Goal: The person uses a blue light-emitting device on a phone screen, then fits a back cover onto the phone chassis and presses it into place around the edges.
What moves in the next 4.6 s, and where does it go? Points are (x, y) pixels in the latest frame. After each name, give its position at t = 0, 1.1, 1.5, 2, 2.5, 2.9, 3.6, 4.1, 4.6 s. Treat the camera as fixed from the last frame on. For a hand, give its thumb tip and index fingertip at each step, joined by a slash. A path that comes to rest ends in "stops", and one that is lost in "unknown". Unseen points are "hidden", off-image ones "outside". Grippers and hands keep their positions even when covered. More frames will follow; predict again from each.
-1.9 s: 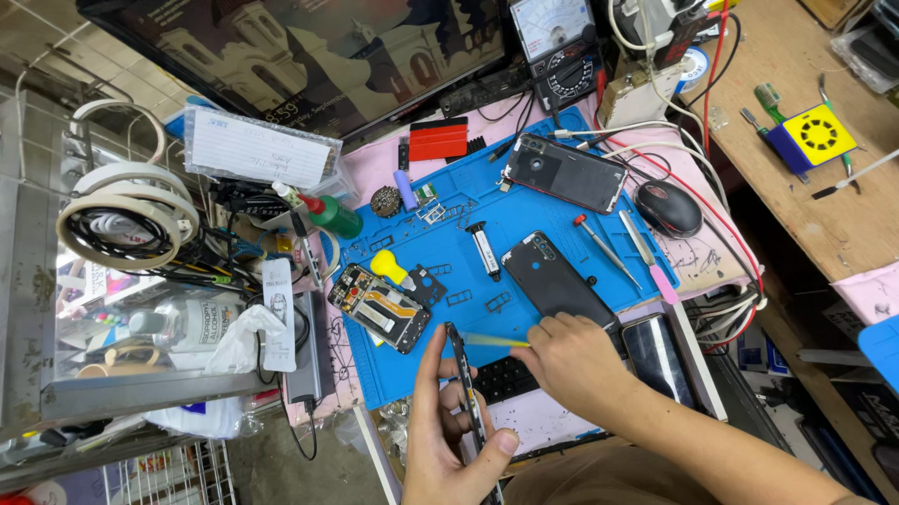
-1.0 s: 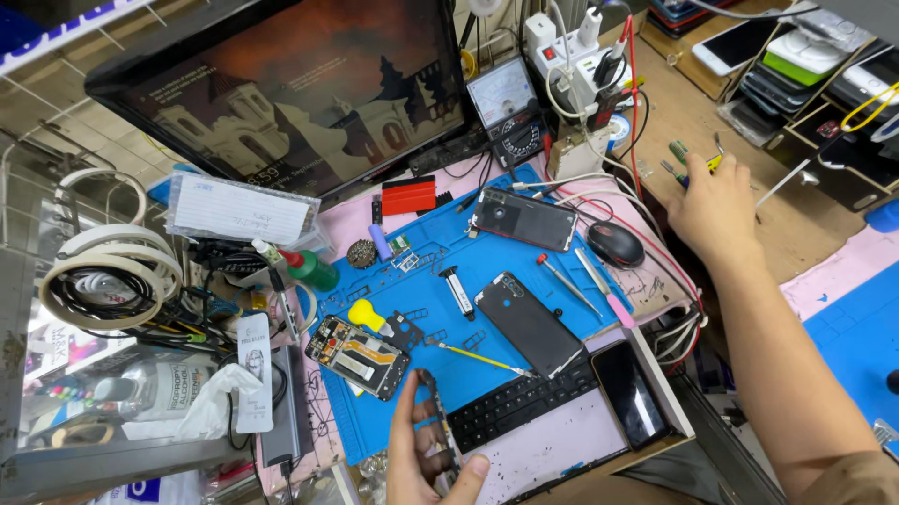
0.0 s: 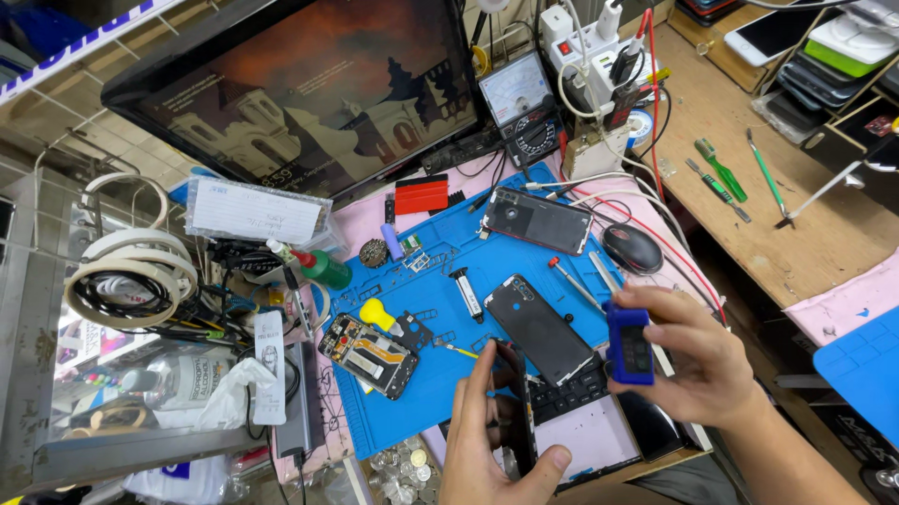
blue and yellow UV lamp: (629, 345) (565, 418) (557, 407) (559, 400) (559, 399) stops
left hand: (559, 449)/(485, 345) (575, 471)/(487, 351) (588, 498)/(480, 349) (592, 494)/(481, 347) (589, 491)/(481, 349) (586, 487)/(480, 350) stops
right hand: (611, 386)/(650, 328) (598, 493)/(601, 396) (602, 487)/(585, 369) (590, 475)/(580, 360) stops

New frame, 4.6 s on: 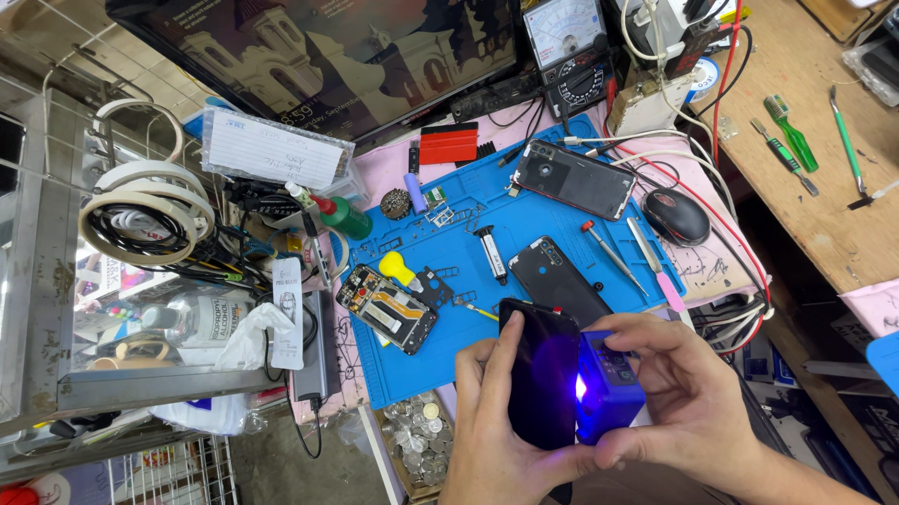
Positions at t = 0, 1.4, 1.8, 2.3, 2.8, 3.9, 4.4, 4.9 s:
blue and yellow UV lamp: (610, 386) (611, 387) (613, 388) (614, 386) (664, 373) (617, 397) stops
left hand: (609, 465)/(510, 316) (608, 455)/(512, 315) (614, 460)/(513, 318) (611, 462)/(515, 317) (565, 453)/(513, 314) (602, 468)/(514, 321) (607, 464)/(516, 322) (597, 466)/(514, 320)
right hand: (614, 457)/(616, 342) (608, 444)/(616, 343) (609, 445)/(619, 344) (608, 441)/(619, 343) (659, 415)/(692, 321) (614, 452)/(626, 350) stops

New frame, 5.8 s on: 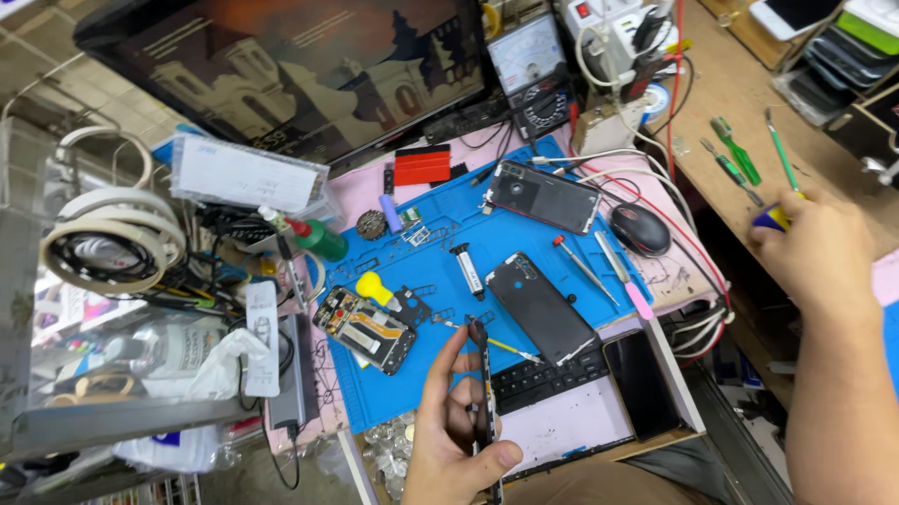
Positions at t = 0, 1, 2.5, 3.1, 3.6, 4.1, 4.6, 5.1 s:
black smartphone with screen: (482, 400) (528, 401) (539, 420) (536, 419) (533, 417) stops
left hand: (520, 449)/(460, 335) (590, 496)/(503, 332) outside/(522, 348) outside/(517, 344) outside/(511, 348) outside/(510, 347) (599, 503)/(505, 344) (598, 499)/(504, 342)
right hand: (759, 231)/(783, 208) (567, 424)/(571, 417) (575, 457)/(592, 451) (575, 456)/(589, 448) (572, 449)/(588, 439) (570, 453)/(581, 445) stops

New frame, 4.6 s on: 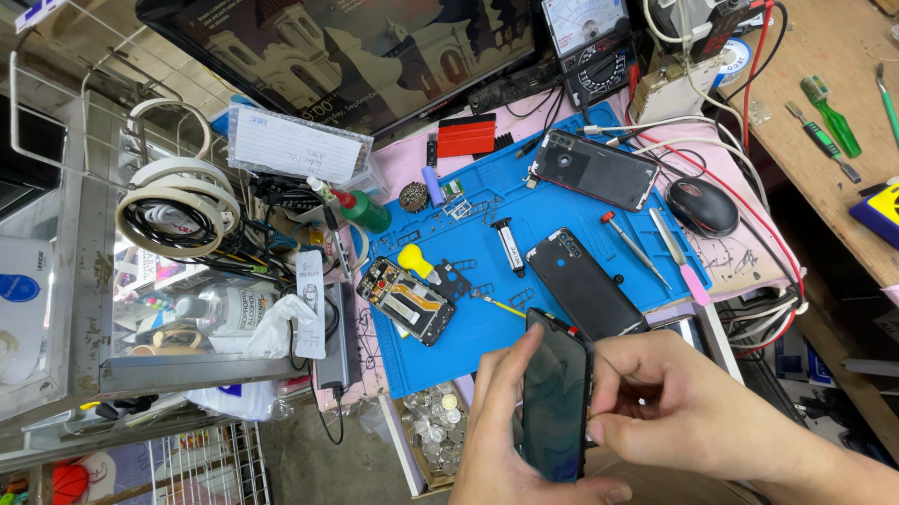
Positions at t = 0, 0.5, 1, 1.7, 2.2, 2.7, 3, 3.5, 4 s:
left hand: (624, 493)/(535, 325) (624, 490)/(535, 323) (624, 487)/(535, 320) (606, 501)/(557, 331) (615, 494)/(541, 330) (621, 489)/(531, 331) (623, 484)/(523, 335) (618, 485)/(527, 332) (606, 469)/(517, 326)
right hand: (594, 435)/(612, 427) (592, 436)/(610, 429) (588, 434)/(609, 427) (590, 438)/(607, 430) (590, 443)/(610, 436) (595, 447)/(608, 436) (595, 446)/(610, 438) (594, 447)/(608, 439) (620, 409)/(636, 401)

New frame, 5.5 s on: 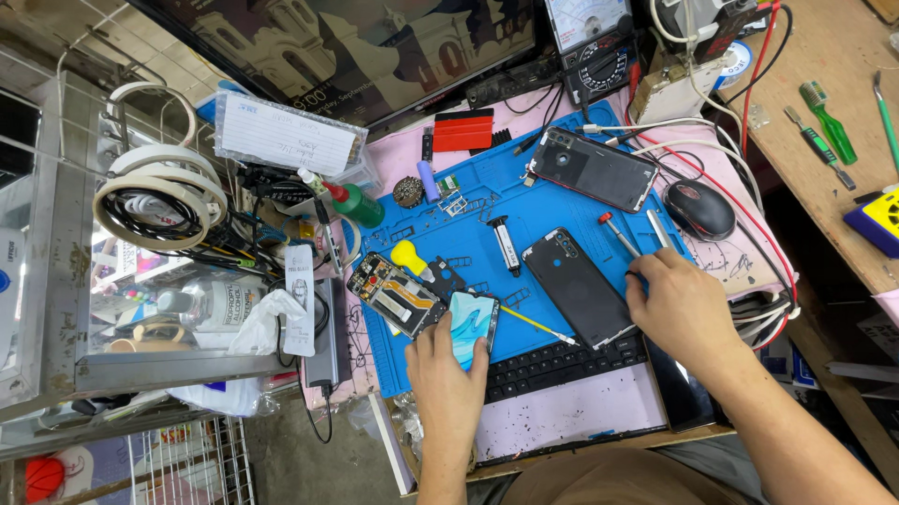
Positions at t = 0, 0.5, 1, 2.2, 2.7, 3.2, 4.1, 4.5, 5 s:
black phone back cover: (579, 288) (579, 287) (584, 294) (622, 338) (660, 370) (676, 385) (671, 403) (669, 400) (663, 400)
red-capped precision screwdriver: (625, 241) (625, 241) (630, 264) stops
left hand: (480, 344)/(446, 313) (538, 331)/(533, 325) (546, 330)/(542, 324) (575, 388)/(563, 373) (559, 397)/(571, 380) (564, 418)/(587, 387) (563, 407)/(587, 427) (565, 419)/(578, 424) (568, 421)/(583, 420)
right hand: (630, 280)/(633, 273) (625, 332)/(642, 354) (617, 336)/(614, 349) (703, 379)/(679, 385) (733, 422)/(726, 399) (739, 441)/(727, 421) (738, 449)/(731, 437) (736, 448)/(724, 428) (731, 450)/(723, 430)

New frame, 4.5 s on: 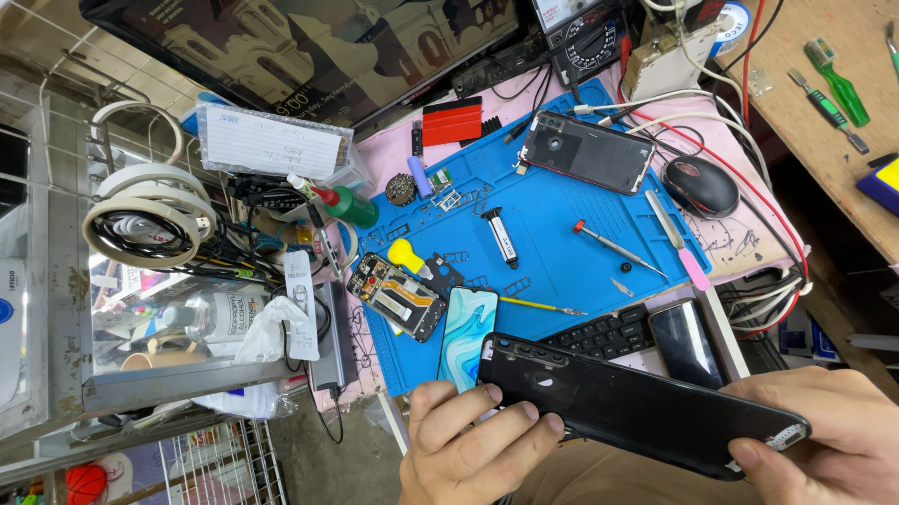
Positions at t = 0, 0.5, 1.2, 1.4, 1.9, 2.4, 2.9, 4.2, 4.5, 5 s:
left hand: (549, 420)/(559, 427) (552, 422)/(564, 422) (549, 427)/(552, 421) (550, 423)/(552, 421) (551, 436)/(559, 430) (564, 457)/(574, 465) (518, 392)/(504, 397) (554, 410)/(563, 414) (553, 412)/(556, 418) (552, 411)/(570, 414)
right hand: (732, 443)/(720, 422) (727, 445)/(721, 423) (725, 446)/(724, 435) (728, 447)/(717, 432) (732, 452)/(725, 446) (739, 430)/(723, 423) (729, 426)/(719, 419) (721, 432)/(715, 424) (722, 433)/(718, 426) (733, 426)/(722, 419)

